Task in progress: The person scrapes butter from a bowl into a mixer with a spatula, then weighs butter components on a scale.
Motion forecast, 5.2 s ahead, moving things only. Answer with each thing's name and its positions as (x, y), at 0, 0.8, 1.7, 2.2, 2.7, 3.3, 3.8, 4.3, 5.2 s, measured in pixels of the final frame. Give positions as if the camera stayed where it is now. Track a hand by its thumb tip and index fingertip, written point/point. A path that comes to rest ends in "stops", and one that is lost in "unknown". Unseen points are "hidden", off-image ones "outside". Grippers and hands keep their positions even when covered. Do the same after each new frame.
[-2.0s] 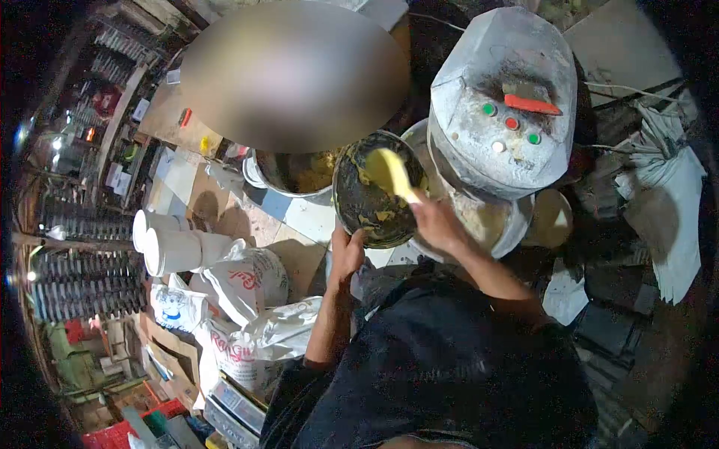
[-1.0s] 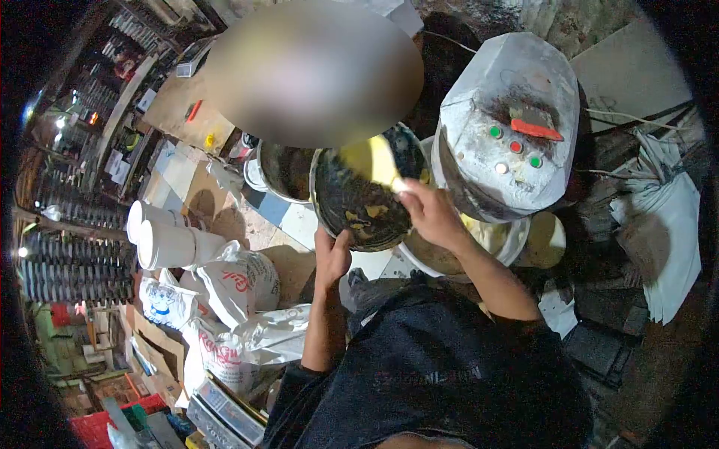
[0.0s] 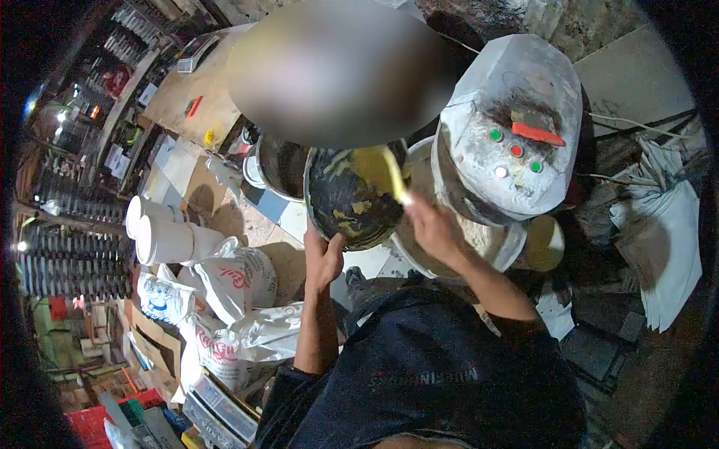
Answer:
black bowl: (355, 191) (333, 187) (269, 176) (271, 172) (278, 174) (282, 184) (306, 191) (299, 188) (286, 186)
butter-coated white spatula: (388, 174) (363, 162) (290, 165) (314, 153) (315, 165) (335, 165) (316, 172) (292, 209) (326, 185)
left hand: (334, 236)/(329, 212) (314, 234)/(306, 209) (254, 220)/(252, 202) (259, 215)/(255, 196) (266, 214)/(261, 197) (271, 220)/(269, 202) (288, 226)/(281, 200) (279, 224)/(273, 198) (262, 228)/(246, 195)
right hand: (411, 211)/(412, 197) (376, 192)/(374, 177) (319, 190)/(318, 179) (340, 179)/(341, 164) (344, 192)/(346, 181) (362, 181)/(363, 174) (332, 182)/(331, 193) (320, 222)/(323, 215) (347, 207)/(349, 202)

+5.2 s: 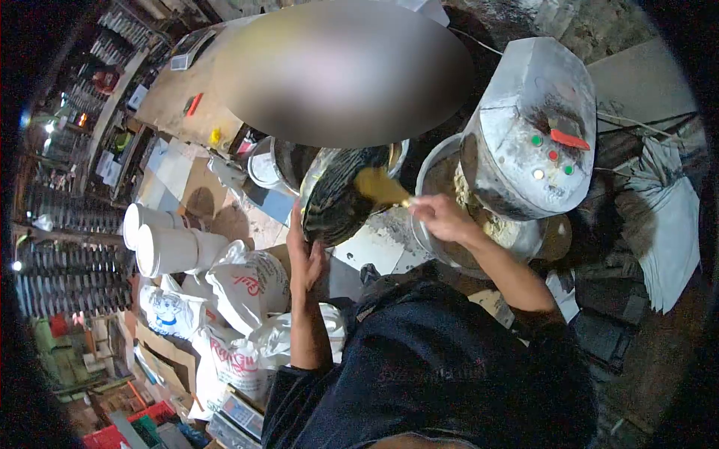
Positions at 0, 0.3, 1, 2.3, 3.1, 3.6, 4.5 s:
black bowl: (343, 191) (348, 187) (366, 200) (367, 204) (383, 183) (379, 183) (430, 197)
butter-coated white spatula: (385, 189) (391, 189) (490, 256) (486, 249) (404, 157) (418, 156) (441, 214)
left hand: (314, 239)/(297, 202) (321, 244)/(303, 205) (344, 238)/(331, 216) (341, 237)/(334, 213) (364, 229)/(347, 194) (359, 225)/(347, 189) (401, 241)/(394, 210)
right hand: (412, 212)/(409, 206) (416, 208)/(415, 200) (501, 275)/(504, 267) (488, 277)/(490, 268) (430, 188)/(414, 194) (447, 193)/(437, 200) (484, 228)/(474, 218)

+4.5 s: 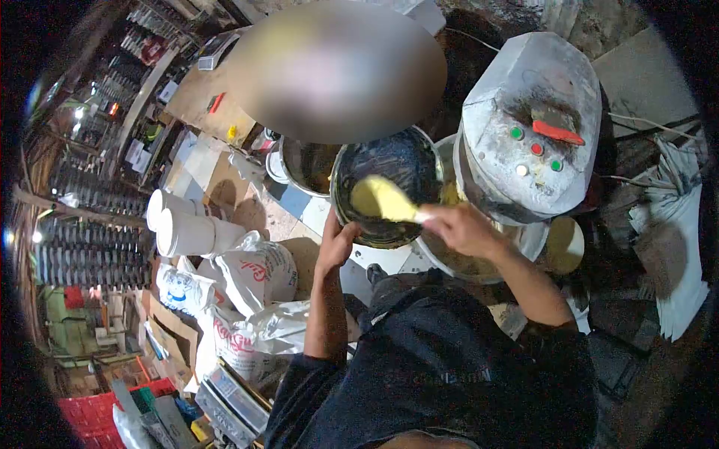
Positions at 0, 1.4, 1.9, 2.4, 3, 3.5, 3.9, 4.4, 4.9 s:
black bowl: (386, 186) (384, 194) (369, 193) (362, 187) (385, 188) (406, 195) (327, 221) (228, 269) (198, 206)
butter-coated white spatula: (388, 201) (367, 204) (380, 178) (382, 189) (393, 185) (399, 184) (468, 217) (487, 246) (437, 225)
left hand: (355, 226)/(351, 198) (344, 231)/(343, 209) (337, 229)/(329, 205) (337, 228)/(328, 207) (355, 235)/(347, 214) (380, 244)/(372, 218) (313, 262)/(310, 254) (235, 298)/(233, 294) (200, 236)/(200, 236)
right hand: (432, 217)/(426, 207) (417, 202)/(416, 196) (427, 203)/(423, 194) (426, 213)/(425, 204) (439, 207)/(437, 206) (433, 208)/(424, 220) (481, 253)/(484, 255) (485, 280)/(489, 276) (422, 252)/(426, 249)

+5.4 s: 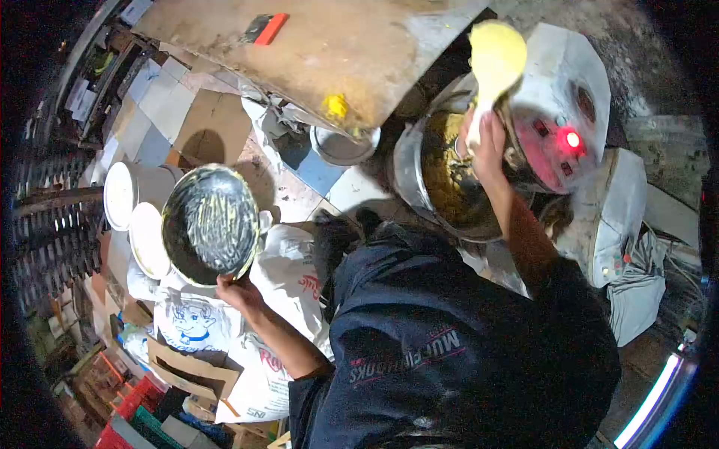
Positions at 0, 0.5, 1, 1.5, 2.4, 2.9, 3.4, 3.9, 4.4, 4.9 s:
black bowl: (210, 224) (145, 197) (134, 67) outside outside stops
butter-coated white spatula: (494, 67) outside outside outside (244, 25) (237, 23) (242, 32) (247, 4) outside outside
left hand: (226, 274)/(229, 271) (145, 239)/(148, 241) (120, 93)/(124, 92) (166, 2)/(172, 1) outside (217, 2)/outside outside outside (195, 12)/(205, 16) (196, 21)/(201, 18)
right hand: (489, 114)/(468, 121) (250, 27)/(245, 34) outside (237, 10)/(236, 15) (220, 45)/(217, 47) (214, 40)/(217, 45) (215, 52)/(221, 55) (220, 21)/(225, 26) outside outside/(433, 5)

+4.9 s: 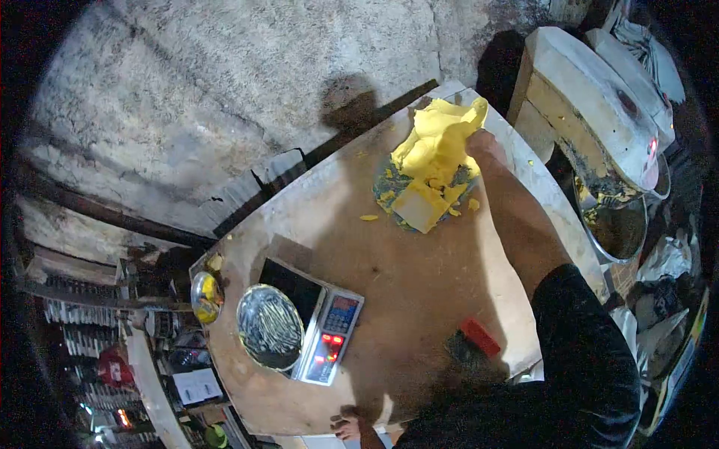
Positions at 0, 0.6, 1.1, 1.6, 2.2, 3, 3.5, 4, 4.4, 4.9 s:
butter-coated white spatula: (474, 118) (441, 134) (440, 139) (438, 144) (434, 144) (437, 137) (421, 115) (286, 317) (264, 324) (223, 329)
large butter slab: (447, 118) (447, 118) (447, 118) (447, 118) (447, 118) (433, 109) (414, 83) (263, 293) (262, 326) (265, 340)
left hand: (299, 379)/(302, 375) (324, 379)/(324, 376) (349, 388)/(345, 387) (350, 400)/(343, 401) (341, 394)/(332, 398) (341, 401)/(330, 407) (337, 411)/(327, 420) (334, 414)/(326, 427) (338, 415)/(329, 426) (349, 405)/(341, 418)
right hand: (471, 135)/(478, 137) (448, 142)/(453, 144) (444, 149)/(448, 154) (442, 143)/(449, 145) (433, 147)/(438, 153) (437, 139)/(437, 147) (432, 123)/(446, 138) (296, 324)/(320, 326) (283, 328)/(283, 320) (243, 337)/(261, 331)

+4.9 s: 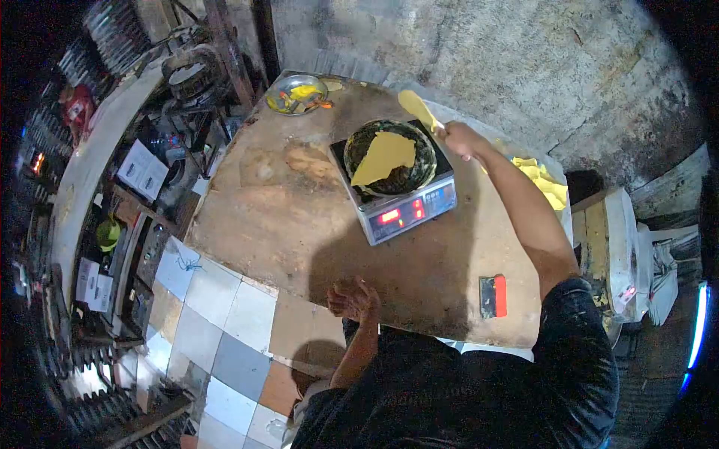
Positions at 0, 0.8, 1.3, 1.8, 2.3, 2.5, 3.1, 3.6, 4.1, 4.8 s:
butter-coated white spatula: (419, 110) (553, 190) (540, 186) (533, 191) (535, 173) (532, 171) (531, 137) (434, 150) (488, 91) (548, 198)
butter chunk: (525, 172) (525, 172) (525, 172) (525, 172) (526, 166) (527, 165) (520, 119) (406, 146) (411, 161) (411, 161)
left hand: (358, 283)/(337, 291) (361, 276)/(344, 286) (328, 286)/(311, 288) (339, 283)/(323, 279) (341, 288)/(324, 285) (357, 279)/(340, 280) (362, 275)/(340, 279) (365, 279)/(339, 280) (369, 279)/(341, 280) (358, 278)/(338, 283)
right hand: (439, 129)/(449, 142) (556, 198)/(557, 200) (538, 197)/(539, 199) (532, 203)/(531, 201) (535, 180)/(535, 184) (534, 174)/(533, 179) (534, 147)/(534, 158) (443, 154)/(445, 152) (507, 129)/(508, 132) (549, 214)/(551, 215)

